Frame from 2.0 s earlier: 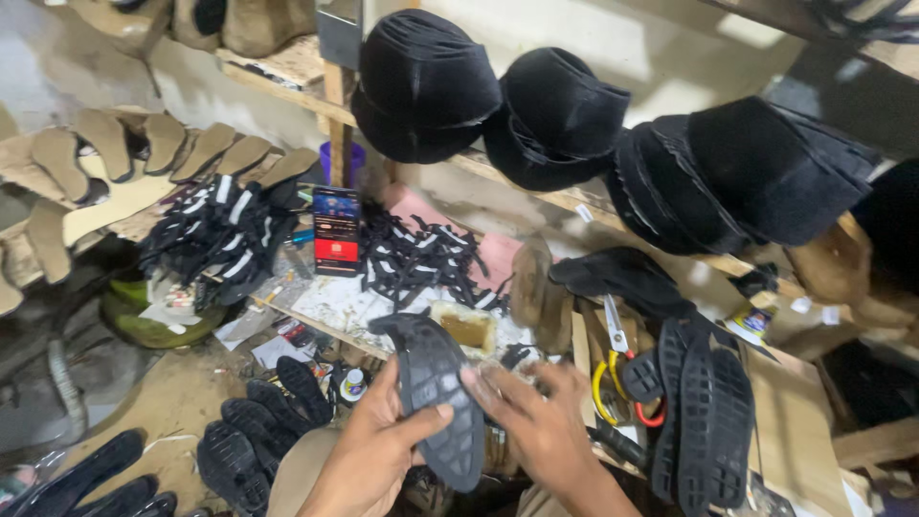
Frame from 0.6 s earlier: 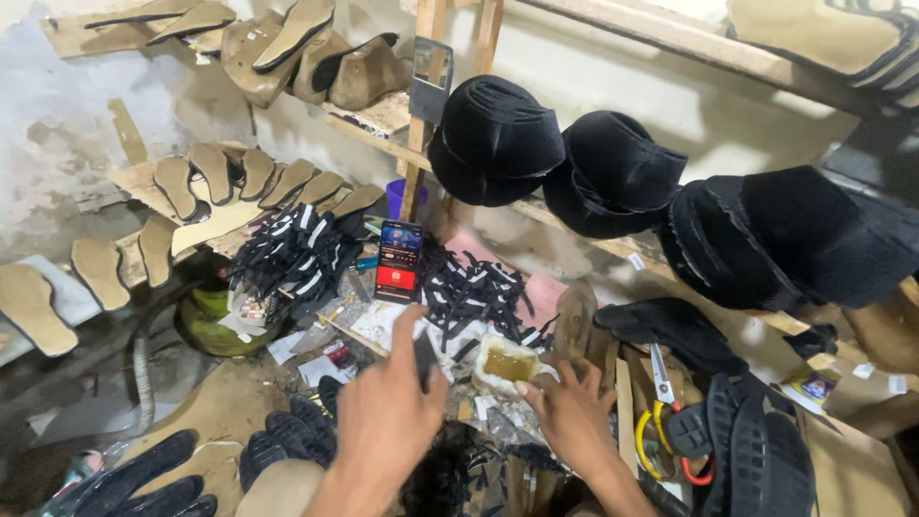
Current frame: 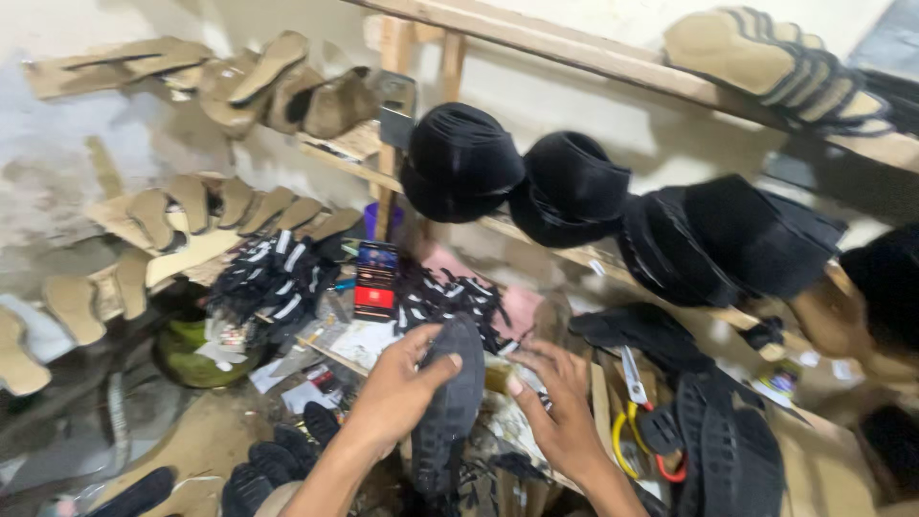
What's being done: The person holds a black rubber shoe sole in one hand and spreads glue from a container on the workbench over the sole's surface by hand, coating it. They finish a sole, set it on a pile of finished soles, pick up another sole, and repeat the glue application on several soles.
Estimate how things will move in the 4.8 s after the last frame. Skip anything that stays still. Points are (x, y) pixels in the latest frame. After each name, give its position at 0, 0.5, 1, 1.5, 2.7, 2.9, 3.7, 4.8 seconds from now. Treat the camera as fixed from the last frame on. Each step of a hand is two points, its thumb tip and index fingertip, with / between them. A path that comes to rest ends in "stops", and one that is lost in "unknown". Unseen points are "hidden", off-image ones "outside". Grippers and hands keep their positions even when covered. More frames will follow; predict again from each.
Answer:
black rubber shoe sole: (448, 402) (507, 426) (483, 404) (458, 434) (470, 459) (469, 465) (423, 458) (455, 414)
left hand: (460, 361)/(463, 333) (517, 398)/(528, 364) (484, 413)/(486, 375) (452, 429)/(448, 390) (463, 493)/(463, 407) (460, 496)/(459, 413) (379, 414)/(424, 409) (385, 366)/(459, 351)
right hand: (514, 388)/(511, 359) (584, 428)/(536, 377) (508, 430)/(543, 349) (523, 460)/(477, 453) (546, 428)/(487, 393) (543, 428)/(478, 390) (491, 377)/(495, 383) (500, 471)/(432, 456)

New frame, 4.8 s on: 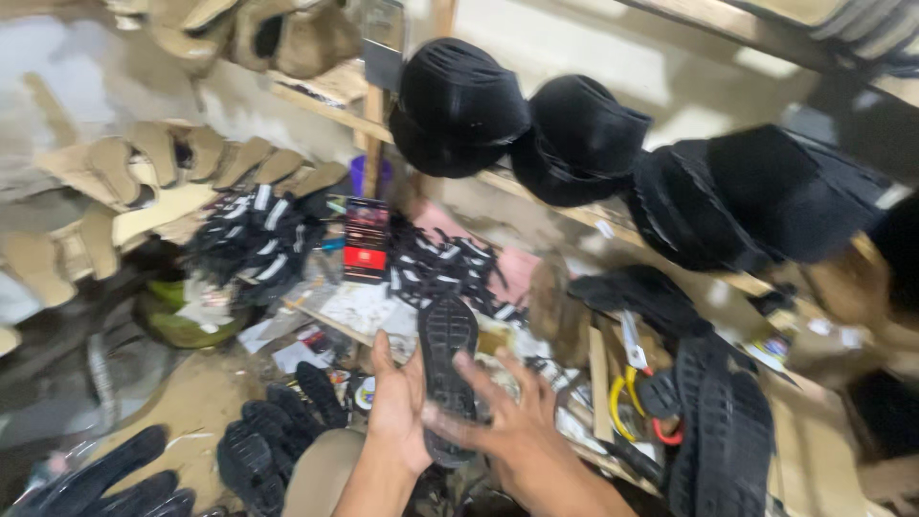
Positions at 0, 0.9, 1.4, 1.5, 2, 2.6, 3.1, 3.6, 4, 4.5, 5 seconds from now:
black rubber shoe sole: (449, 381) outside hidden hidden hidden hidden hidden hidden hidden hidden hidden
black rubber shoe sole: (715, 445) (715, 445) (715, 445) (710, 410) (723, 438) (433, 411) (426, 403) (433, 419) (453, 415) (449, 395) (421, 368)
left hand: (376, 332)/(454, 316) outside unknown
right hand: (495, 436)/(426, 424) (597, 402)/(590, 358) (621, 443)/(638, 385) (661, 431)/(694, 382) (704, 461)/(783, 436) (490, 383)/(494, 344) (499, 369)/(500, 359) (510, 378)/(508, 367) (502, 424)/(477, 378) (516, 450)/(481, 426) (510, 463)/(476, 425)

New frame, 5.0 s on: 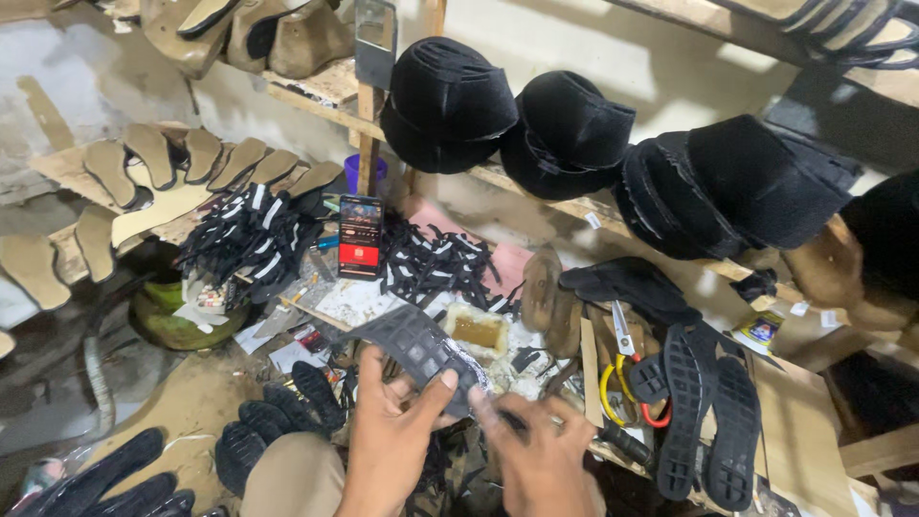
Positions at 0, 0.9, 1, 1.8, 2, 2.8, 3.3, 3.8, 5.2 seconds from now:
black rubber shoe sole: (416, 355) (472, 437) (459, 418) (427, 416) (438, 407) (460, 418) (432, 411) (459, 402) (473, 400)
left hand: (445, 378)/(411, 340) (484, 399)/(466, 347) (470, 385)/(449, 341) (430, 438)/(429, 389) (434, 432)/(440, 382) (453, 443)/(463, 398) (436, 428)/(427, 386) (459, 430)/(464, 376) (468, 440)/(472, 361)
right hand: (505, 447)/(471, 411) (544, 401)/(499, 369) (529, 409)/(513, 367) (489, 350)/(489, 346) (500, 379)/(487, 357) (510, 400)/(455, 384) (488, 350)/(487, 341) (517, 386)/(481, 364) (532, 382)/(496, 367)

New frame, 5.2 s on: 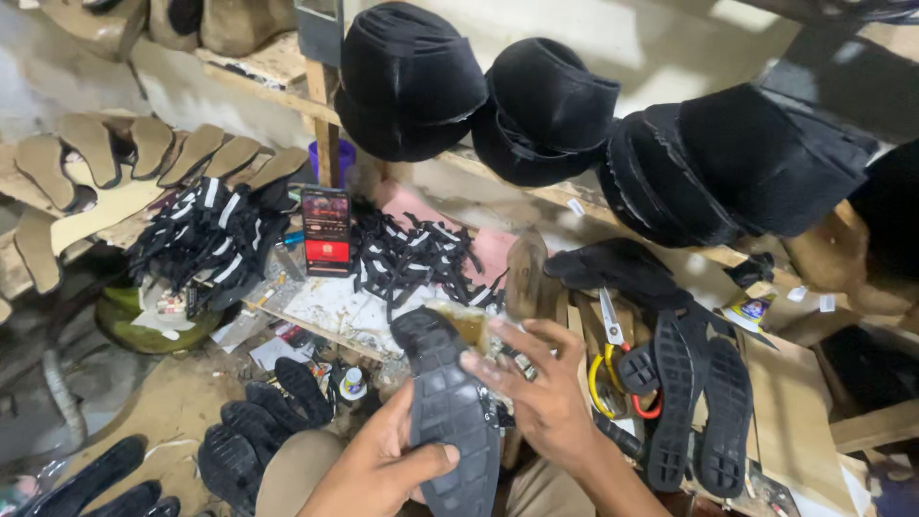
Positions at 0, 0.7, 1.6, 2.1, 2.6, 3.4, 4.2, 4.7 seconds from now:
black rubber shoe sole: (451, 414) (377, 358) (363, 349) (412, 373) (440, 378) (411, 396) (434, 412) (438, 418)
left hand: (449, 454)/(451, 366) (406, 385)/(378, 324) (381, 378)/(341, 316) (424, 340)/(420, 303) (441, 350)/(442, 323) (398, 389)/(393, 348) (434, 447)/(424, 369) (435, 450)/(427, 362)
right hand: (517, 384)/(476, 373) (482, 453)/(449, 437) (464, 414)/(448, 380) (489, 351)/(485, 335) (477, 403)/(496, 333) (493, 410)/(435, 405) (500, 404)/(437, 373) (509, 402)/(440, 382)

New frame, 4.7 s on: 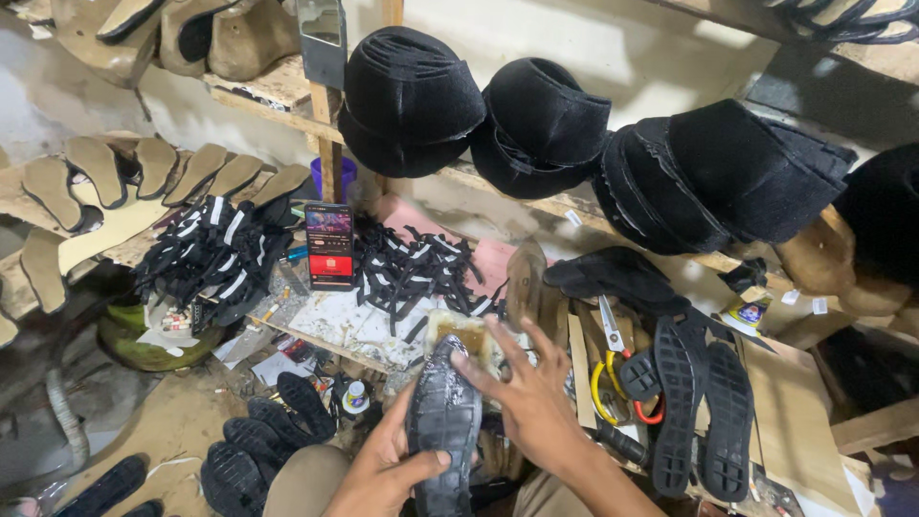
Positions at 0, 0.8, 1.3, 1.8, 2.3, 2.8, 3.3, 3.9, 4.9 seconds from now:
black rubber shoe sole: (444, 428) (381, 397) (407, 403) (405, 396) (343, 397) (355, 390) (322, 396) (278, 395) (556, 435)
left hand: (441, 460)/(431, 373) (307, 372)/(383, 342) (322, 376)/(410, 343) (299, 382)/(401, 345) (212, 408)/(327, 338) (217, 424)/(338, 358) (191, 428)/(293, 355) (275, 439)/(250, 393) outside/(556, 457)
right hand: (513, 410)/(444, 392) (442, 398)/(444, 346) (469, 420)/(415, 400) (475, 401)/(391, 377) (435, 399)/(380, 369) (368, 487)/(334, 475) (365, 488)/(324, 494) (370, 437)/(403, 357) (621, 502)/(653, 460)

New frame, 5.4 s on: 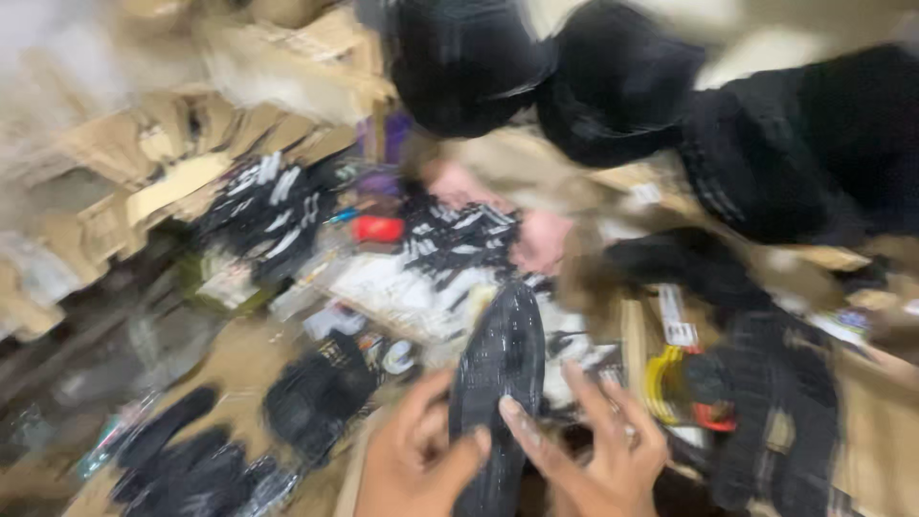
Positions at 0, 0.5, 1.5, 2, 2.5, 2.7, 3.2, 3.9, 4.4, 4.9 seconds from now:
black rubber shoe sole: (498, 395) outside outside (138, 462) hidden hidden hidden hidden hidden hidden
black rubber shoe sole: (747, 409) (747, 409) (747, 409) (747, 409) (747, 409) (753, 386) (763, 392) (379, 432) (305, 430) hidden
left hand: (478, 445)/(459, 379) outside outside/(149, 508) (189, 428)/(184, 431) (365, 376)/(364, 365) (405, 388)/(408, 372) (607, 447)/(609, 414) (389, 416)/(395, 397) (364, 420)/(362, 407) unknown
right hand: (559, 435)/(547, 410) (584, 420)/(586, 371) (590, 454)/(592, 403) (552, 474)/(556, 428) (573, 464)/(585, 410) (697, 436)/(765, 403) (722, 427)/(850, 407) (422, 322)/(397, 271) (385, 280)/(355, 249) (401, 316)/(369, 275)

